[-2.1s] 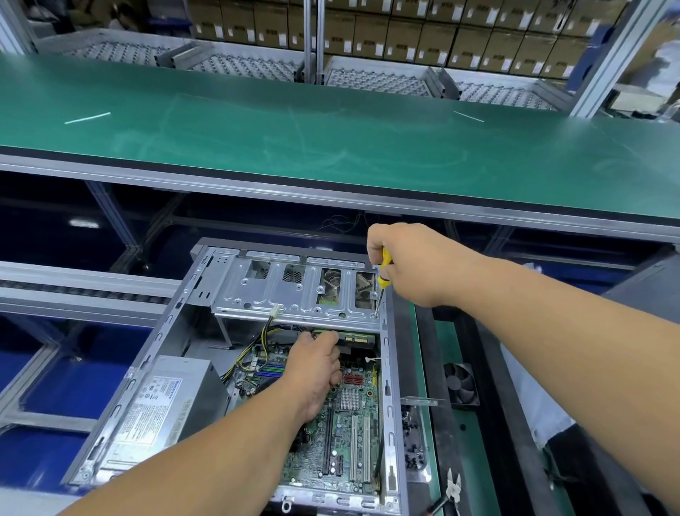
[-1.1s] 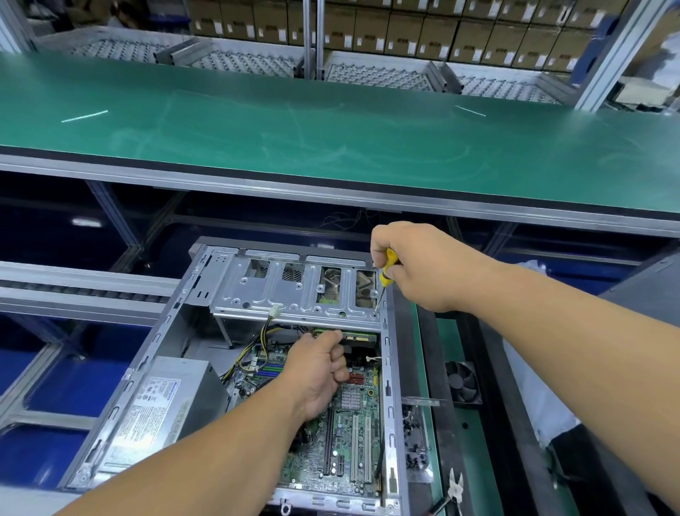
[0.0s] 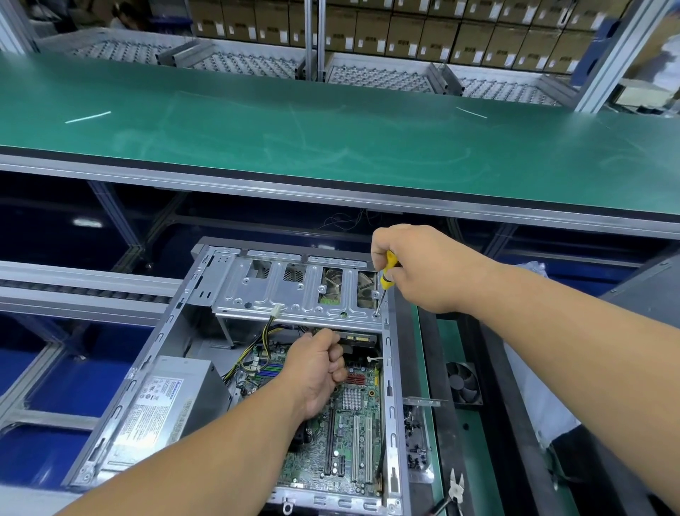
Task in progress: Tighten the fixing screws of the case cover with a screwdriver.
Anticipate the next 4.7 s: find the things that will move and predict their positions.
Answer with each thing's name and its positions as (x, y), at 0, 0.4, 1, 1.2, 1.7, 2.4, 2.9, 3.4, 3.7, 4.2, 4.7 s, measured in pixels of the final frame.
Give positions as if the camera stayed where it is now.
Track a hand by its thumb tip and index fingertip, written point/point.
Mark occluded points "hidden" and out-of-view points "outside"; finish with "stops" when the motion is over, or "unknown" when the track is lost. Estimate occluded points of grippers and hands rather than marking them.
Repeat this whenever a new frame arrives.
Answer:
yellow and black screwdriver: (386, 282) (384, 274) (372, 277) (362, 283) (335, 247) (326, 254) (318, 258) stops
left hand: (337, 343)/(325, 343) (342, 337)/(329, 318) (354, 319)/(351, 317) (355, 319)/(346, 321) (330, 352)/(332, 352) (330, 338)/(311, 338) (331, 338)/(320, 339) (330, 337)/(324, 338) (329, 337)/(316, 337) (320, 354)/(315, 346) (322, 352)/(322, 340)
right hand: (395, 269)/(380, 269) (393, 258)/(390, 254) (383, 258)/(380, 254) (368, 269)/(364, 265) (348, 233)/(335, 231) (333, 241)/(323, 240) (323, 250)/(312, 251) (310, 239)/(312, 241) (309, 230)/(313, 232) (308, 225)/(312, 222) (311, 223)/(317, 222)

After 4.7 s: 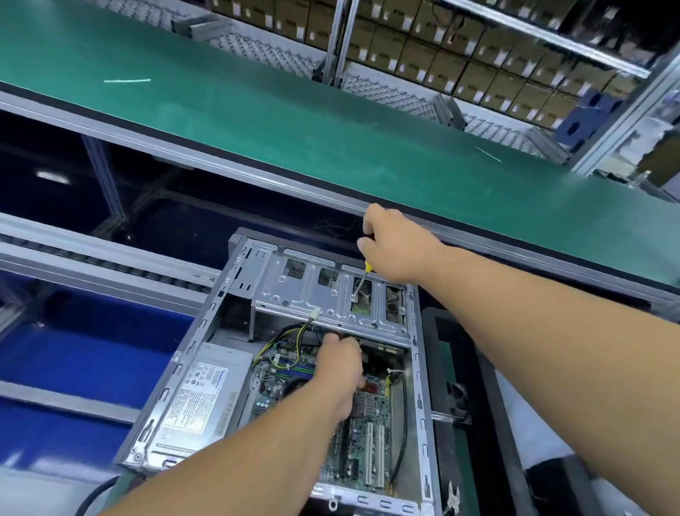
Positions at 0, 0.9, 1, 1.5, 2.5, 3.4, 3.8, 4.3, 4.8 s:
yellow and black screwdriver: (369, 267) (371, 271) (372, 270) (368, 274) (456, 317) (446, 319) (432, 314) (386, 293) (372, 292)
left hand: (349, 359)/(351, 347) (352, 357)/(345, 351) (351, 359)/(347, 351) (343, 355)/(345, 348) (380, 350)/(373, 334) (378, 328)/(384, 332) (380, 324)/(388, 335) (345, 364)/(353, 360) (351, 364)/(353, 354)
right hand: (366, 237)/(372, 237) (373, 248)/(373, 236) (375, 247)/(378, 238) (369, 242)/(378, 239) (482, 298)/(485, 300) (475, 300)/(475, 302) (456, 294)/(456, 296) (396, 274)/(391, 279) (379, 276)/(370, 276)

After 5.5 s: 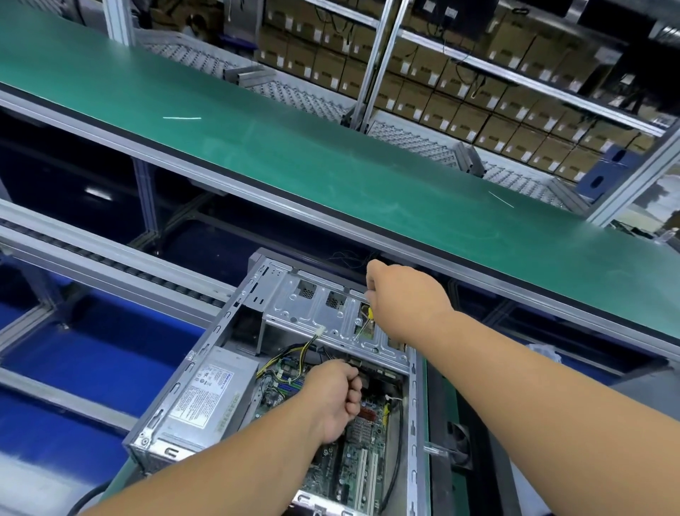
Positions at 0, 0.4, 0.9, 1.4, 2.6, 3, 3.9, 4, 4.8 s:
yellow and black screwdriver: (370, 314) (367, 314) (367, 310) (372, 313) (367, 318) (368, 312) (396, 316) (411, 333) (433, 362)
left hand: (351, 380)/(354, 371) (352, 380)/(354, 371) (351, 380)/(353, 368) (350, 380)/(353, 371) (351, 380)/(351, 368) (338, 384)/(349, 375) (353, 394)/(369, 378) (363, 388)/(371, 373) (380, 365)/(385, 368)
right hand: (380, 289)/(380, 287) (363, 281)/(375, 277) (369, 286)/(370, 283) (366, 279)/(381, 276) (364, 282)/(377, 276) (375, 291)/(367, 273) (408, 297)/(405, 291) (429, 310)/(425, 305) (458, 347)/(462, 345)

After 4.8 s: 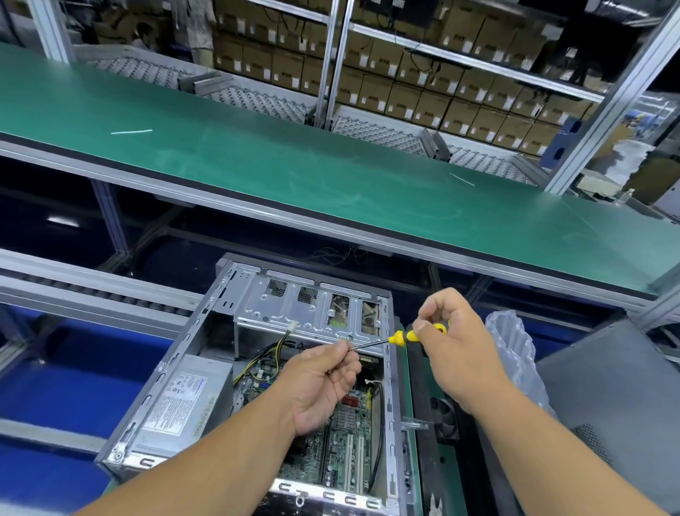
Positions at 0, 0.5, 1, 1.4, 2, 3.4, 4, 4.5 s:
yellow and black screwdriver: (396, 338) (410, 303) (399, 317) (395, 314) (393, 315) (387, 311) (388, 313) (394, 314)
left hand: (349, 349)/(355, 352) (329, 341)/(352, 361) (332, 372)/(343, 361) (329, 363)/(343, 359) (327, 366)/(342, 361) (339, 374)/(344, 372) (341, 370)/(336, 370) (340, 348)/(344, 362)
right hand: (419, 321)/(420, 318) (424, 286)/(420, 282) (407, 297)/(400, 295) (401, 294)/(394, 294) (386, 289)/(394, 288) (385, 291)/(383, 277) (392, 292)/(390, 283) (394, 288)/(403, 288)

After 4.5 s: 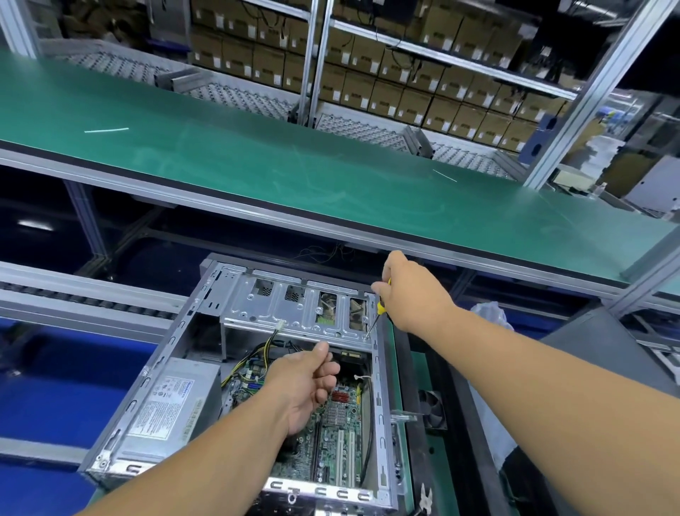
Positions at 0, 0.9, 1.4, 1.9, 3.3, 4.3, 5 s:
yellow and black screwdriver: (380, 309) (359, 313) (356, 314) (360, 316) (377, 290) stops
left hand: (328, 345)/(333, 359) (322, 332)/(330, 342) (322, 334)/(329, 341) (324, 334)/(330, 341) (306, 343)/(311, 354) (305, 355)/(311, 360) (305, 355)/(311, 361)
right hand: (380, 283)/(389, 283) (375, 287)/(379, 292) (372, 288)/(376, 293) (376, 289)/(380, 295) (374, 270)/(380, 274) (379, 260)/(386, 257) (375, 260)/(388, 253)

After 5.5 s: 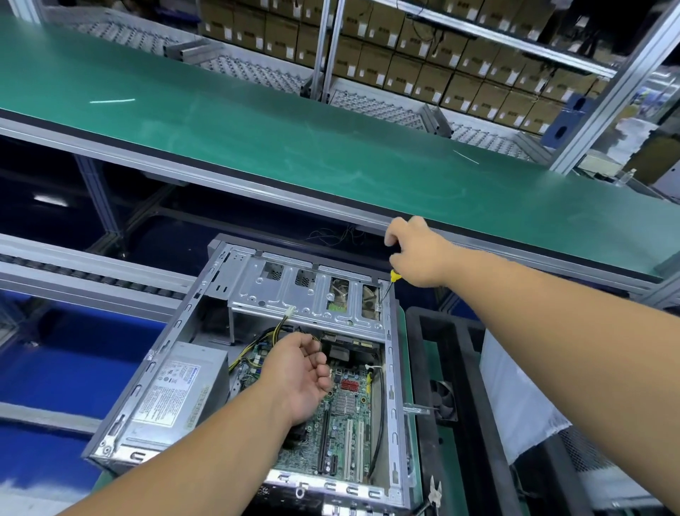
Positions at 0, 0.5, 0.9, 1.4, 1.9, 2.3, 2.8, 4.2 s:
yellow and black screwdriver: (394, 277) (392, 278) (393, 277) (389, 275) (395, 278) (407, 274) (399, 377) (392, 365)
yellow and black power cable with white connector: (274, 331) (274, 331) (274, 331) (274, 331) (284, 318) (283, 321) (304, 343) (297, 337)
left hand: (316, 344)/(321, 350) (316, 345)/(322, 350) (317, 345)/(322, 350) (315, 346)/(322, 351) (282, 331)/(285, 331) (289, 326)/(274, 317) (297, 351)/(297, 360) (291, 349)/(281, 350)
right hand: (394, 253)/(393, 249) (392, 250)/(400, 252) (392, 249)/(400, 249) (390, 251)/(394, 247) (403, 262)/(400, 257) (421, 256)/(426, 262) (411, 390)/(422, 382) (403, 387)/(388, 371)

